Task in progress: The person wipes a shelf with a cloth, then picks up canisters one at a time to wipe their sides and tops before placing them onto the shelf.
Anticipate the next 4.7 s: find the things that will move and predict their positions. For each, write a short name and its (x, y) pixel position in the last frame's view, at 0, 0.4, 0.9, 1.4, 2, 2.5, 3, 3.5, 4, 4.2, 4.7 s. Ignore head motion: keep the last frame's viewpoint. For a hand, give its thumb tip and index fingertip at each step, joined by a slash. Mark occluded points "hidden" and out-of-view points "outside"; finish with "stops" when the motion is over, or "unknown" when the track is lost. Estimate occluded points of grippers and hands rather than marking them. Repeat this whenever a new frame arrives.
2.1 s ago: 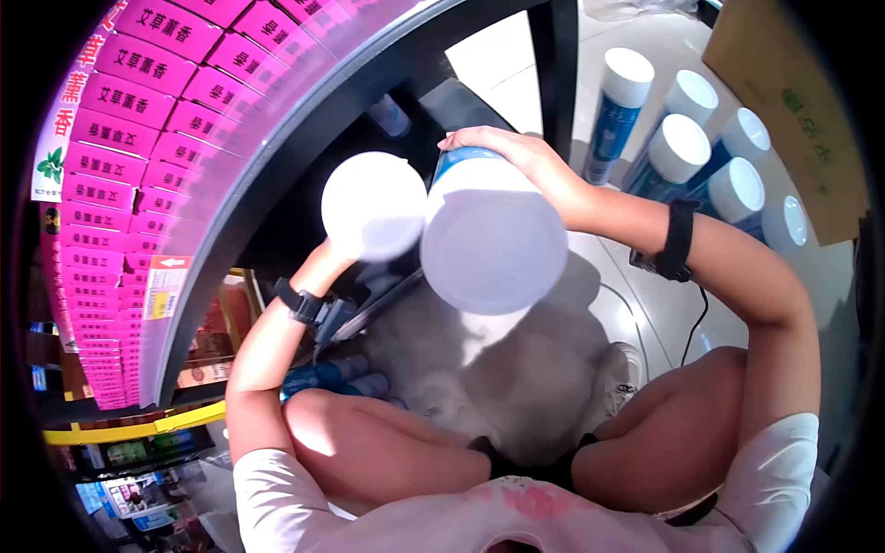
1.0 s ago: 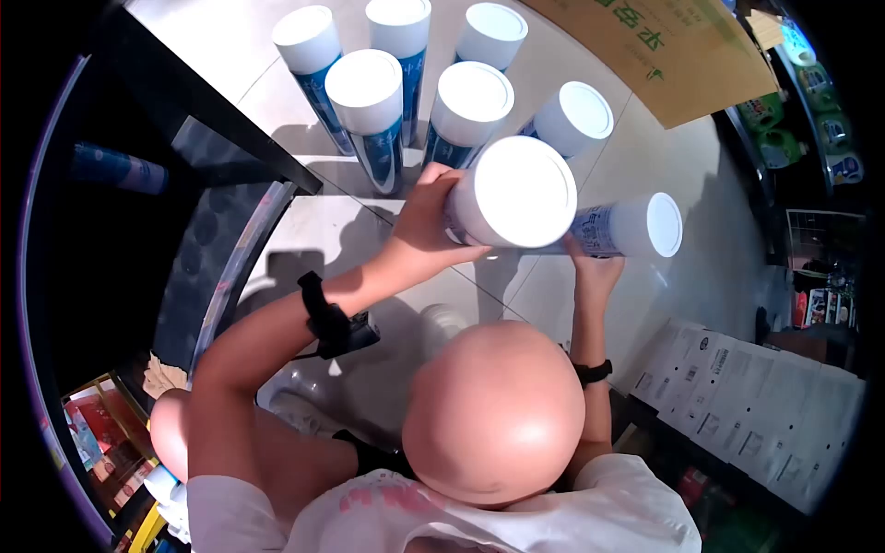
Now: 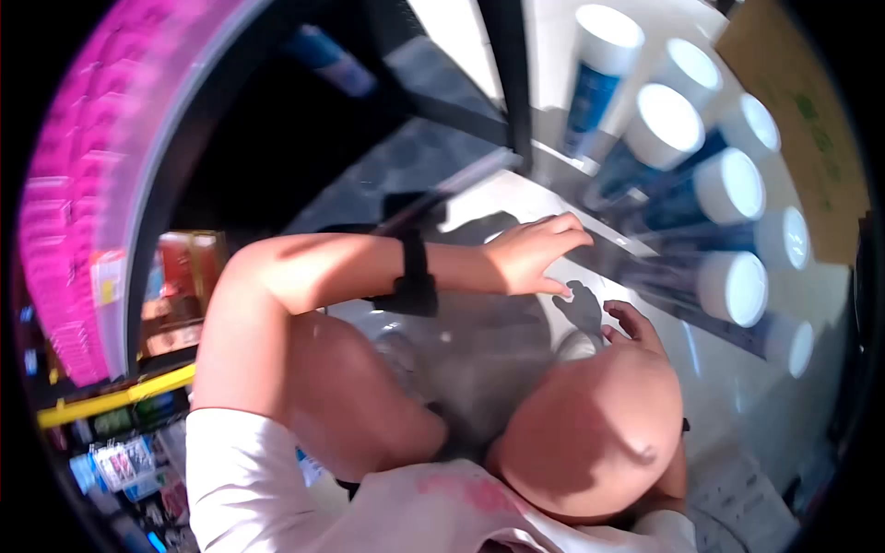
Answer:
blue canister with white cap: (332, 61) (332, 61) (356, 69) (376, 77) (553, 102) (650, 189) (634, 208) (640, 212) (657, 193) stops
tan cloth: (271, 263) (271, 263) (271, 263) (271, 263) (271, 263) (271, 263) (271, 263) (271, 263) (271, 263) (271, 261) (308, 209)
left hand: (567, 288)/(587, 237) (349, 100)/(311, 78) (343, 80)/(317, 51) (357, 97)/(333, 65) (430, 200)/(412, 111) (583, 255)/(595, 177) (595, 256)/(610, 192) (502, 277)/(496, 246) (278, 249)/(251, 247) (280, 251)/(261, 251) (330, 202)/(328, 199)
right hand: (603, 326)/(606, 303) (379, 160)/(387, 111) (347, 97)/(350, 56) (314, 111)/(337, 52) (402, 222)/(412, 112) (564, 237)/(612, 153) (606, 235)/(632, 156) (597, 239)/(593, 143) (437, 299)/(432, 254) (433, 317)/(430, 274) (333, 250)/(319, 232)

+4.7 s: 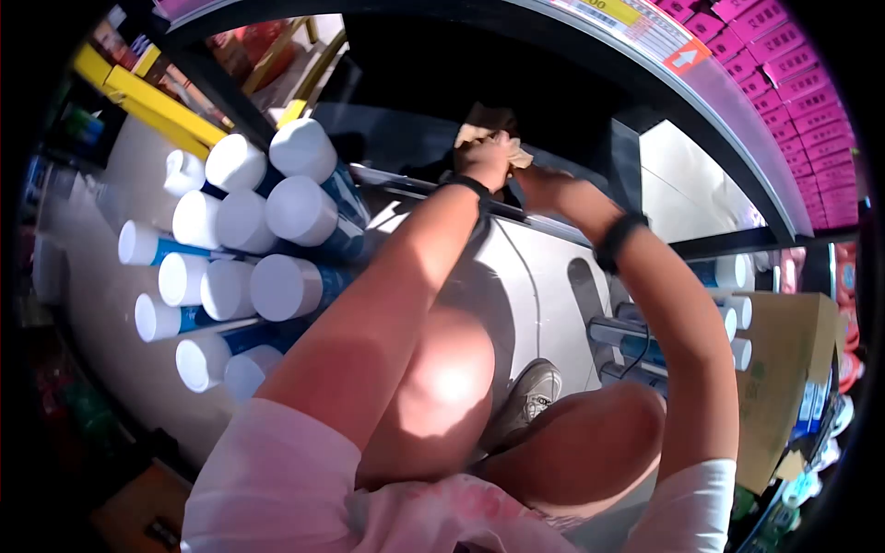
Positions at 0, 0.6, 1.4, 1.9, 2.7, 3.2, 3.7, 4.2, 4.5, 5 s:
tan cloth: (491, 135) (461, 137) (501, 133) (487, 130) (521, 126) (434, 101) (525, 100) (537, 144) (514, 121) (528, 107)
left hand: (506, 151)/(496, 144) (449, 157)/(446, 148) (513, 146)/(505, 135) (494, 159)/(476, 132) (516, 135)/(514, 112) (463, 100)/(430, 82) (529, 130)/(522, 107) (537, 180)/(530, 152) (528, 157)/(507, 135) (534, 140)/(519, 110)
right hand: (525, 200)/(512, 170) (476, 173)/(480, 146) (498, 151)/(501, 131) (490, 160)/(490, 137) (522, 135)/(524, 118) (447, 90)/(437, 78) (539, 105)/(537, 84) (533, 162)/(541, 150) (519, 130)/(516, 110) (531, 108)/(533, 93)

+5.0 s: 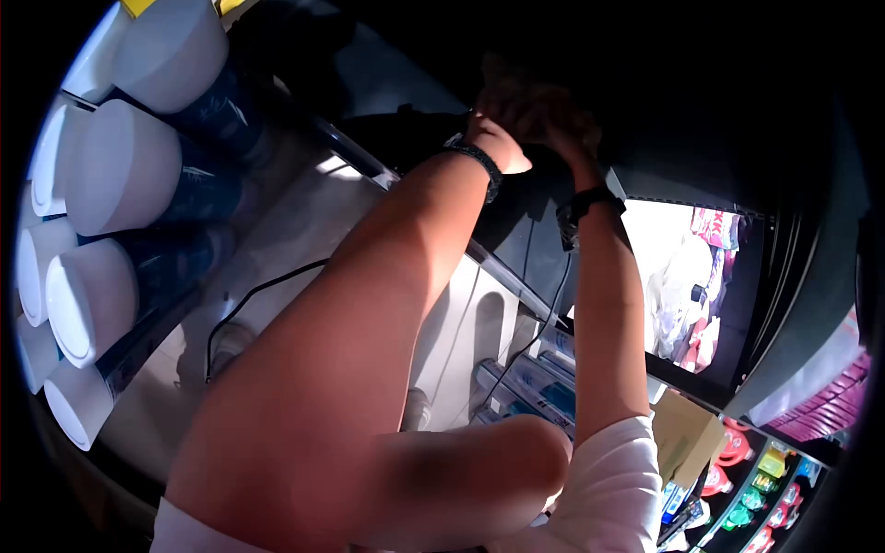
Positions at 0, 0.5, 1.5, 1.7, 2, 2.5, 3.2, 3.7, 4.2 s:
tan cloth: (536, 108) (568, 159) (576, 168) (586, 183) (580, 209) (525, 191) (569, 242) (467, 149) (531, 239)
left hand: (525, 151)/(526, 108) (545, 198)/(533, 173) (544, 215)/(545, 192) (551, 225)/(560, 199) (538, 238)/(553, 211) (504, 188)/(497, 178) (540, 258)/(543, 240) (468, 138)/(464, 126) (530, 287)/(506, 268)
right hand: (536, 111)/(547, 95) (570, 162)/(586, 156) (589, 166)/(600, 160) (588, 182)/(609, 183) (566, 217)/(587, 216) (499, 200)/(514, 197) (555, 240)/(576, 235) (447, 188)/(451, 175) (526, 246)/(522, 237)

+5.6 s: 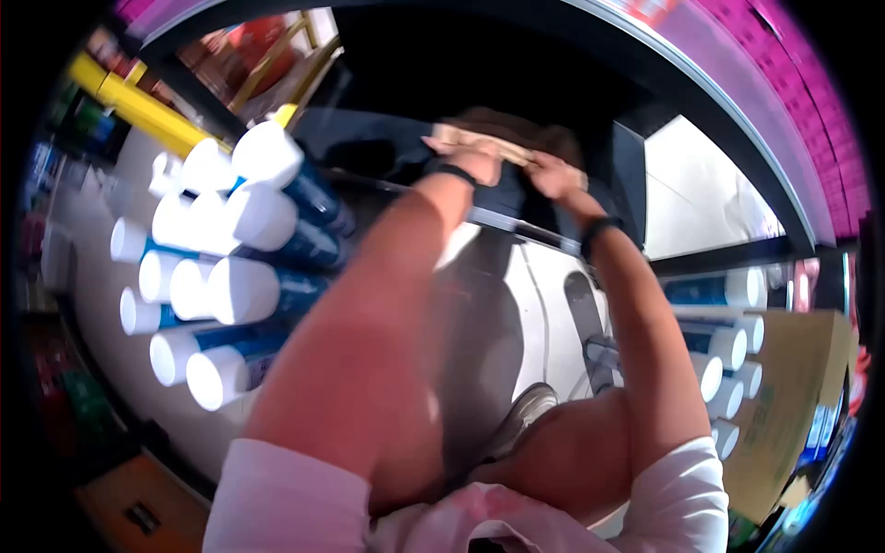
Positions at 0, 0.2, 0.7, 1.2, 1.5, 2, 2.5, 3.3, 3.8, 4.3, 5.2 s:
tan cloth: (509, 141) (457, 136) (567, 139) (571, 152) (592, 168) (548, 165) (475, 173) (448, 160) (372, 236) (423, 286) (736, 467)
left hand: (496, 158)/(477, 156) (432, 137)/(432, 119) (551, 171)/(547, 151) (574, 177)/(573, 148) (582, 194)/(579, 158) (529, 173)/(518, 172) (472, 186)/(463, 176) (401, 316)/(406, 273) (306, 379)/(316, 324) (260, 388)/(287, 372) (709, 526)/(741, 493)
right hand: (527, 161)/(531, 155) (447, 156)/(453, 148) (573, 147)/(584, 134) (606, 145)/(619, 130) (620, 159)/(631, 149) (557, 144)/(553, 129) (479, 148)/(472, 133) (488, 131)/(474, 122) (446, 194)/(438, 192) (520, 229)/(501, 211) (731, 452)/(738, 421)

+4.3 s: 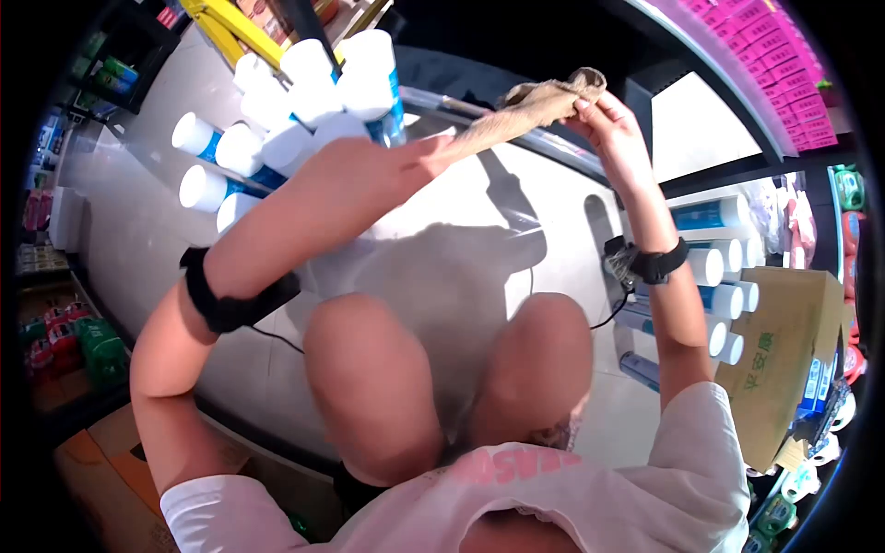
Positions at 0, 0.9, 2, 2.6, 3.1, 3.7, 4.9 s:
blue canister with white cap: (710, 265) (710, 265) hidden (695, 257) (728, 236) (793, 217) (805, 205)
tan cloth: (532, 111) (749, 305) (715, 265) (663, 252) (660, 239) (653, 266) (633, 269)
left hand: (394, 180)/(429, 161) (743, 344)/(760, 315) (696, 277)/(712, 264) (679, 268)/(703, 241) (720, 243)/(732, 209) (799, 171)/(802, 128) (803, 245)/(803, 184)
right hand: (580, 99)/(566, 92) (742, 310)/(742, 274) (716, 264)/(727, 263) (677, 251)/(661, 241) (677, 227)/(664, 219) (689, 249)/(680, 226) (668, 235)/(653, 220)

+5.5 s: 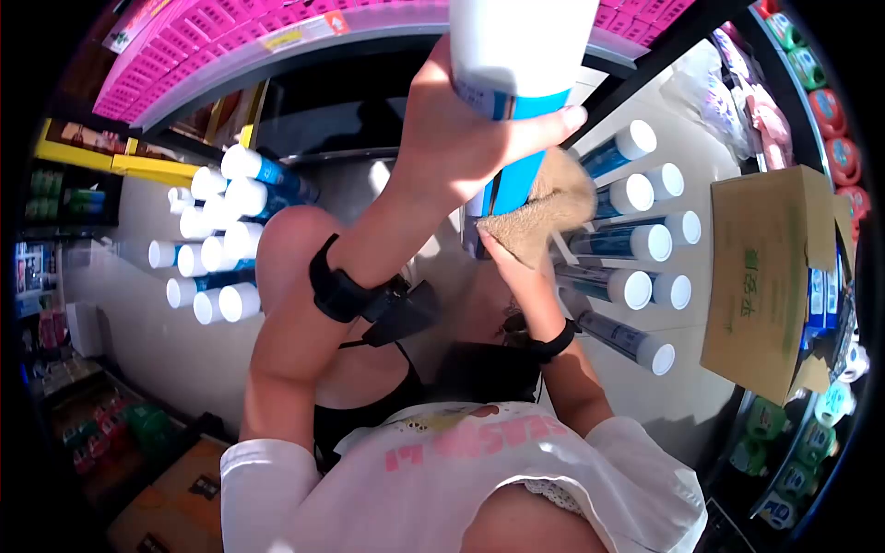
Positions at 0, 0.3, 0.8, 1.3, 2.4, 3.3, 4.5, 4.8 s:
blue canister with white cap: (512, 97) (598, 149) (668, 219) (628, 169) (585, 173) (537, 110) (513, 78) (518, 73)
tan cloth: (545, 205) (537, 243) (658, 308) (625, 298) (607, 201) (569, 158) (528, 122) (535, 120)
left hand: (582, 123)/(540, 53) (619, 207)/(594, 94) (614, 225)/(659, 164) (619, 238)/(608, 146) (586, 226)/(596, 157) (544, 128)/(558, 126) (527, 81)/(521, 62) (531, 87)/(527, 60)
right hand: (481, 220)/(505, 177) (484, 245)/(511, 188) (601, 260)/(653, 232) (632, 245)/(637, 232) (599, 204)/(628, 173) (559, 169)/(603, 134) (512, 103)/(499, 108) (515, 99)/(505, 100)

